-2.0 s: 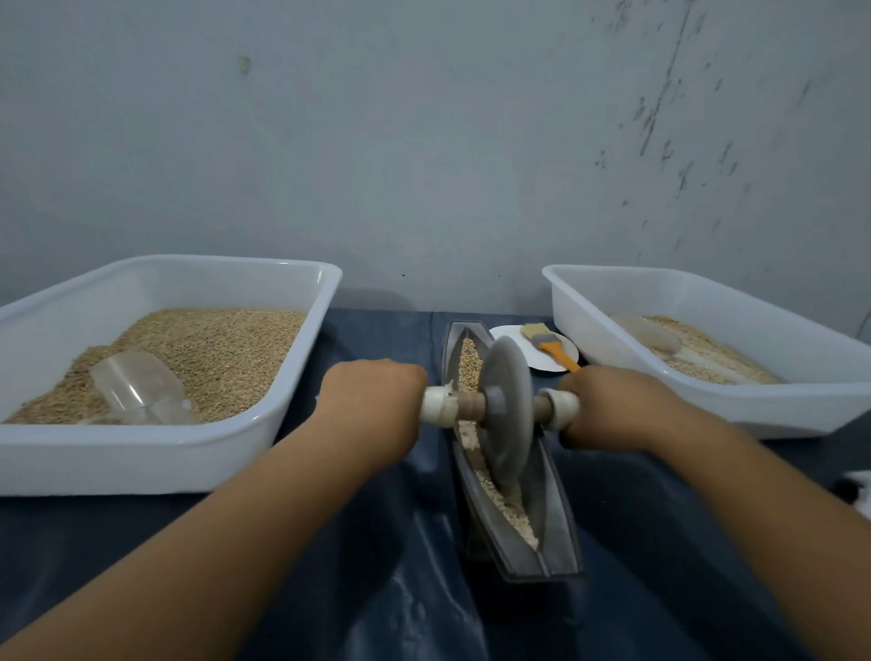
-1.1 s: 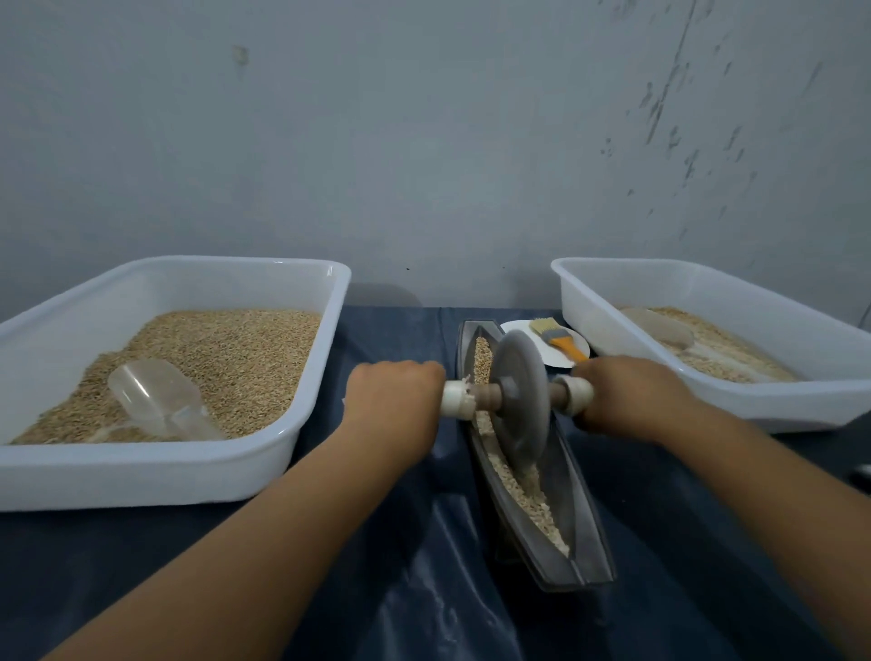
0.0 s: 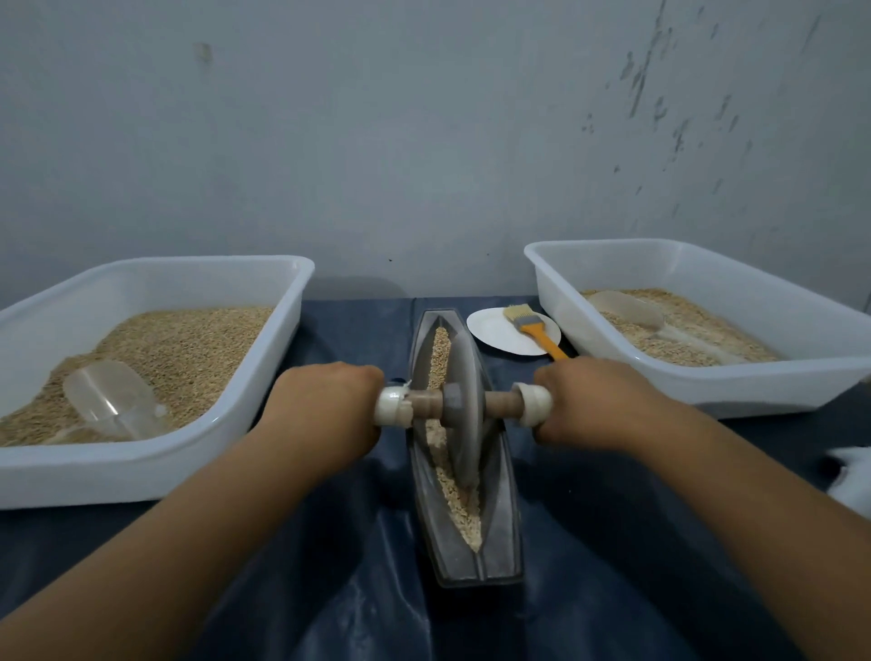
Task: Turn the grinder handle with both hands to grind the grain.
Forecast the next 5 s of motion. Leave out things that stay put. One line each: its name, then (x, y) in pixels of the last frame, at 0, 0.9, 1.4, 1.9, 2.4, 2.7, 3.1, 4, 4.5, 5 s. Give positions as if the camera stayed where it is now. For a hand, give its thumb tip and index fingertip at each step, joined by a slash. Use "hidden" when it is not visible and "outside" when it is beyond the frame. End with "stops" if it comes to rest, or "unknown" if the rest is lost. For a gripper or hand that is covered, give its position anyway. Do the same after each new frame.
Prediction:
metal grinding wheel with axle handles: (465, 405) (457, 410) (460, 424) (465, 405) (457, 389) (460, 412) (460, 416) (461, 385) (454, 392) (455, 415)
left hand: (364, 411)/(360, 406) (366, 415)/(360, 410) (350, 455)/(352, 436) (370, 410)/(371, 400) (377, 400)/(372, 393) (360, 433)/(359, 421) (362, 443)/(362, 428) (383, 387)/(381, 381) (376, 401)/(372, 395) (364, 429)/(363, 418)
right hand: (535, 436)/(547, 417) (531, 422)/(551, 411) (540, 440)/(553, 422) (531, 431)/(546, 416) (520, 410)/(532, 397) (530, 426)/(546, 415) (532, 427)/(546, 415) (516, 408)/(529, 395) (518, 402)/(523, 392) (523, 422)/(539, 411)

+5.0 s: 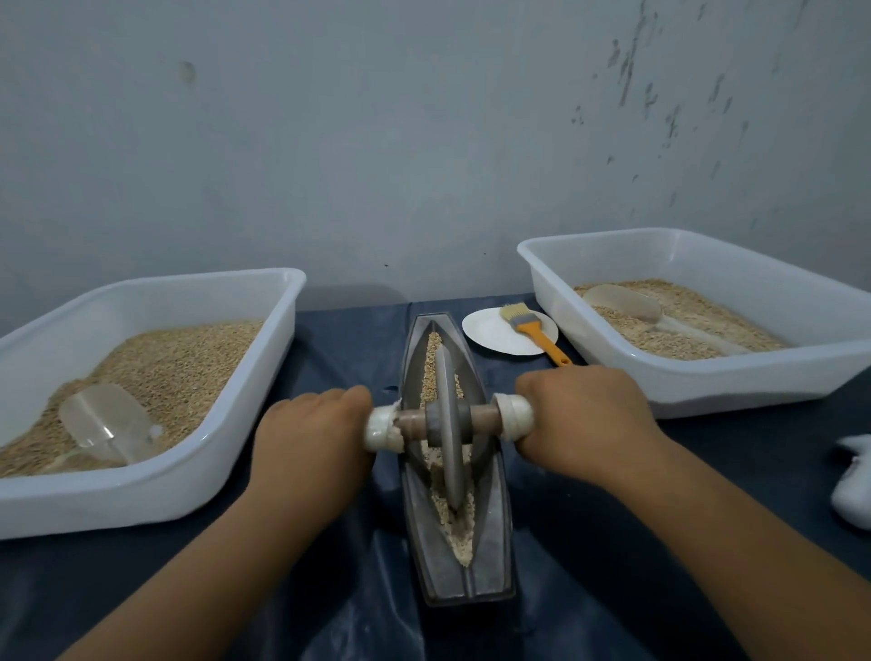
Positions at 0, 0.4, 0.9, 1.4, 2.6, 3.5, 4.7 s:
metal grinding wheel with axle handles: (448, 423) (452, 433) (451, 400) (447, 389) (455, 395) (467, 431) (453, 430)
left hand: (356, 441)/(354, 430) (352, 460)/(353, 450) (370, 405)/(367, 399) (377, 391)/(372, 388) (372, 395)/(373, 390) (361, 449)/(368, 432) (343, 458)/(340, 448)
right hand: (518, 425)/(533, 414) (523, 443)/(541, 429) (513, 417)/(522, 405) (507, 402)/(508, 390) (508, 412)/(521, 404) (523, 455)/(540, 439) (519, 435)/(539, 425)

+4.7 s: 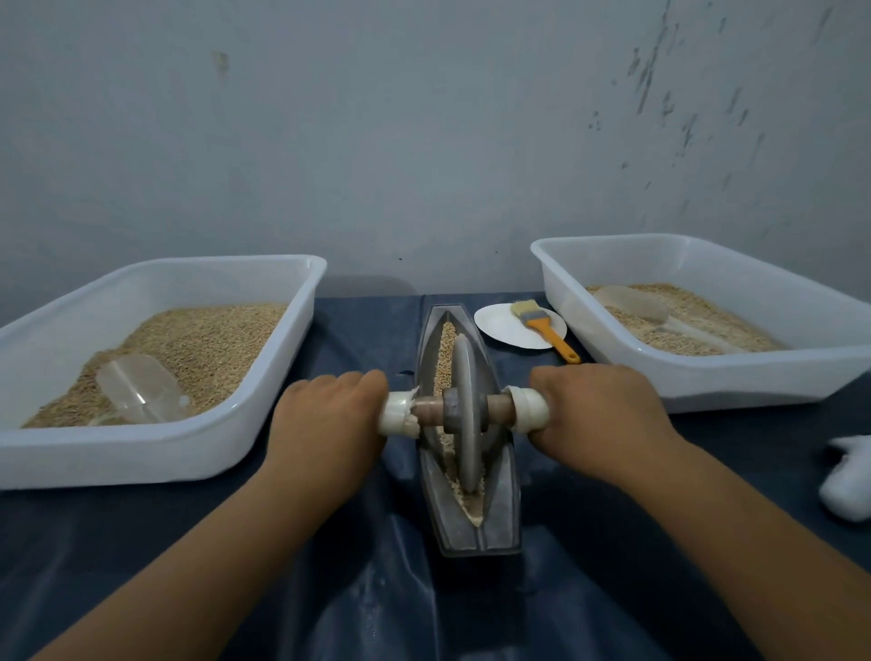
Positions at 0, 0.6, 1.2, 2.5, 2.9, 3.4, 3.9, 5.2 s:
metal grinding wheel with axle handles: (467, 410) (466, 406) (464, 407) (464, 392) (470, 388) (463, 381) (459, 379) (466, 409)
left hand: (362, 432)/(362, 420) (365, 420)/(369, 411) (361, 434)/(363, 424) (376, 395)/(382, 390) (380, 395)/(390, 385) (387, 389)/(389, 382) (384, 386)/(389, 380) (379, 417)/(379, 409)
right hand: (528, 419)/(548, 409) (529, 422)/(546, 412) (526, 414)/(542, 402) (524, 404)/(533, 395) (524, 419)/(529, 401) (513, 397)/(520, 386) (517, 388)/(513, 378) (534, 436)/(539, 418)

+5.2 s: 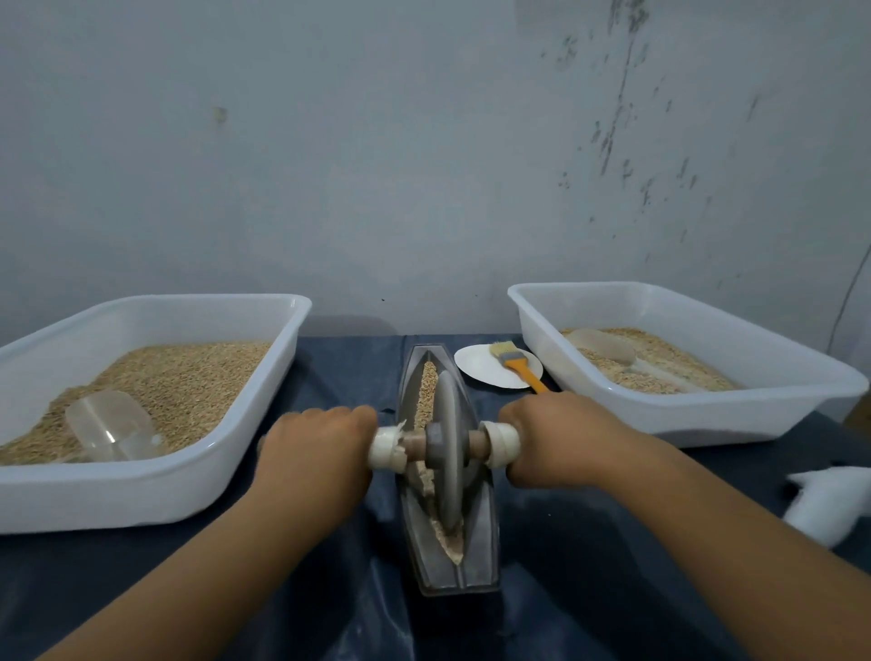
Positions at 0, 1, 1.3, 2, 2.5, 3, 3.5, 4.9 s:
metal grinding wheel with axle handles: (446, 446) (450, 426) (453, 439) (442, 419) (439, 414) (445, 414) (459, 452) (450, 441)
left hand: (360, 454)/(360, 445) (362, 422)/(362, 416) (363, 435)/(361, 427) (363, 424)/(363, 417) (361, 420)/(361, 414) (361, 417)/(360, 414) (351, 439)/(355, 430) (341, 479)/(351, 459)
right hand: (513, 472)/(517, 454) (505, 452)/(513, 435) (510, 461)/(519, 445) (497, 424)/(504, 416) (495, 416)/(502, 408) (500, 425)/(513, 416) (528, 491)/(523, 468) (528, 483)/(521, 459)

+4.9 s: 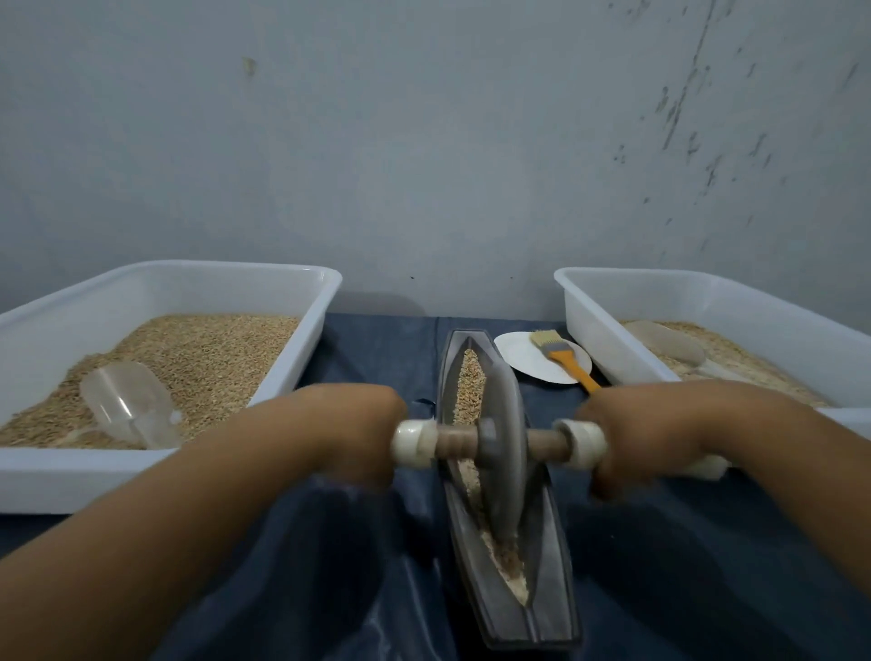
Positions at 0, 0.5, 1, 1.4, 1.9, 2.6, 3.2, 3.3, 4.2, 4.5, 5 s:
metal grinding wheel with axle handles: (501, 446) (481, 363) (504, 450) (493, 374) (492, 385) (507, 438) (521, 464) (514, 448) (488, 389) (489, 398) (495, 409)
left hand: (376, 480)/(387, 458) (397, 373)/(403, 359) (376, 467)/(383, 447) (400, 390)/(410, 375) (401, 394)/(407, 379) (401, 438)/(407, 423) (393, 468)/(399, 450) (402, 453)/(407, 435) (410, 396)/(417, 381) (409, 413)/(417, 396) (409, 410)/(415, 397)
right hand: (594, 502)/(583, 472) (535, 364)/(542, 358) (588, 497)/(582, 466) (552, 412)/(552, 396) (557, 403)/(555, 394) (570, 472)/(568, 450) (600, 533)/(588, 501) (584, 515)/(578, 487) (543, 406)/(551, 395) (546, 423)/(557, 410) (552, 437)/(558, 422)

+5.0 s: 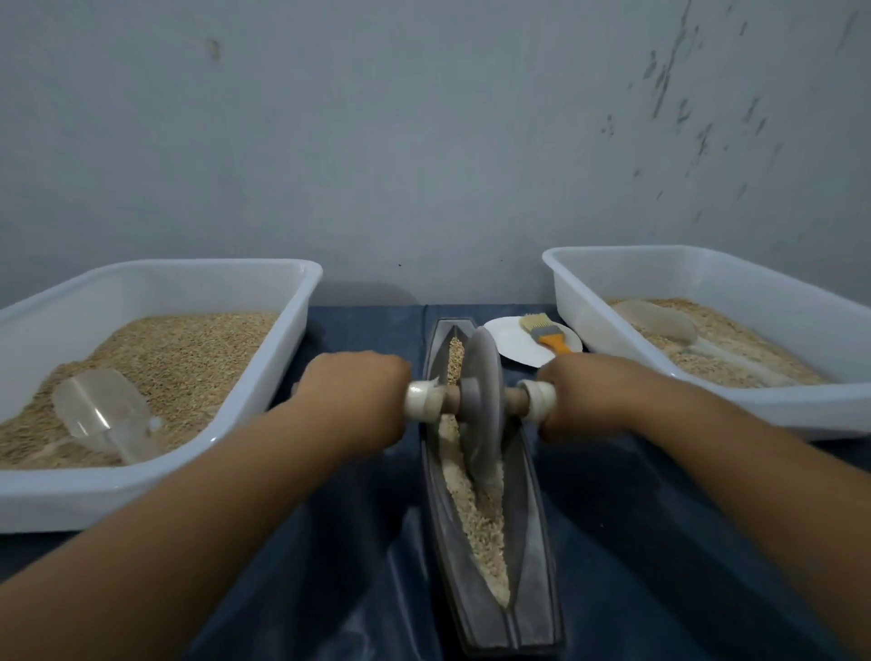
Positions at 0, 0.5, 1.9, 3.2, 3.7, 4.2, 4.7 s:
metal grinding wheel with axle handles: (480, 401) (495, 455) (488, 452) (479, 431) (466, 388) (474, 422) (487, 458)
left hand: (392, 405)/(397, 392) (382, 475)/(388, 452) (378, 489)/(384, 460) (370, 472)/(371, 449) (379, 412)/(381, 398) (368, 434)/(365, 421) (351, 490)/(350, 464)
right hand: (540, 425)/(546, 410) (583, 515)/(572, 483) (580, 503)/(559, 468) (561, 463)/(575, 438) (536, 402)/(546, 389) (544, 423)/(564, 410) (582, 492)/(585, 461)

